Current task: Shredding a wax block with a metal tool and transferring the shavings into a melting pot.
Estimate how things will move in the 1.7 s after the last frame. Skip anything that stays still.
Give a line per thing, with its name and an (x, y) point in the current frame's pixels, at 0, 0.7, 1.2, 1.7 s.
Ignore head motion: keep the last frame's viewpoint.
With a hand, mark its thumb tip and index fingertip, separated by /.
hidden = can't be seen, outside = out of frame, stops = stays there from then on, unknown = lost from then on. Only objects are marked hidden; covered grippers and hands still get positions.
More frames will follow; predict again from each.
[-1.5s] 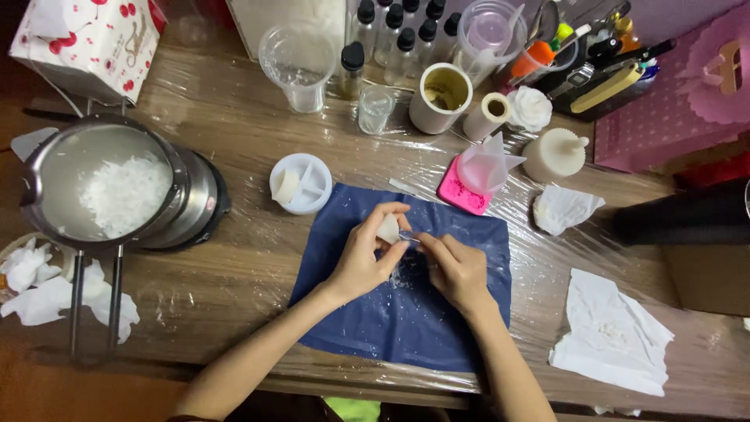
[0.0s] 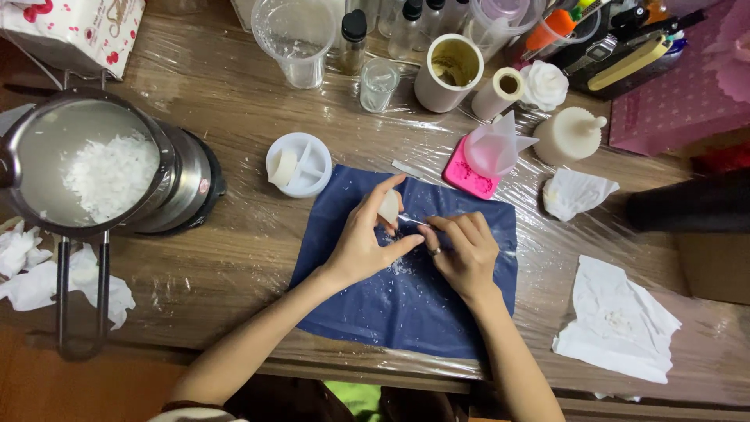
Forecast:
left hand: (418, 238)/(403, 176) (420, 234)/(412, 180) (417, 232)/(416, 190) (415, 229)/(417, 200)
right hand: (424, 224)/(426, 221) (424, 237)/(419, 233) stops

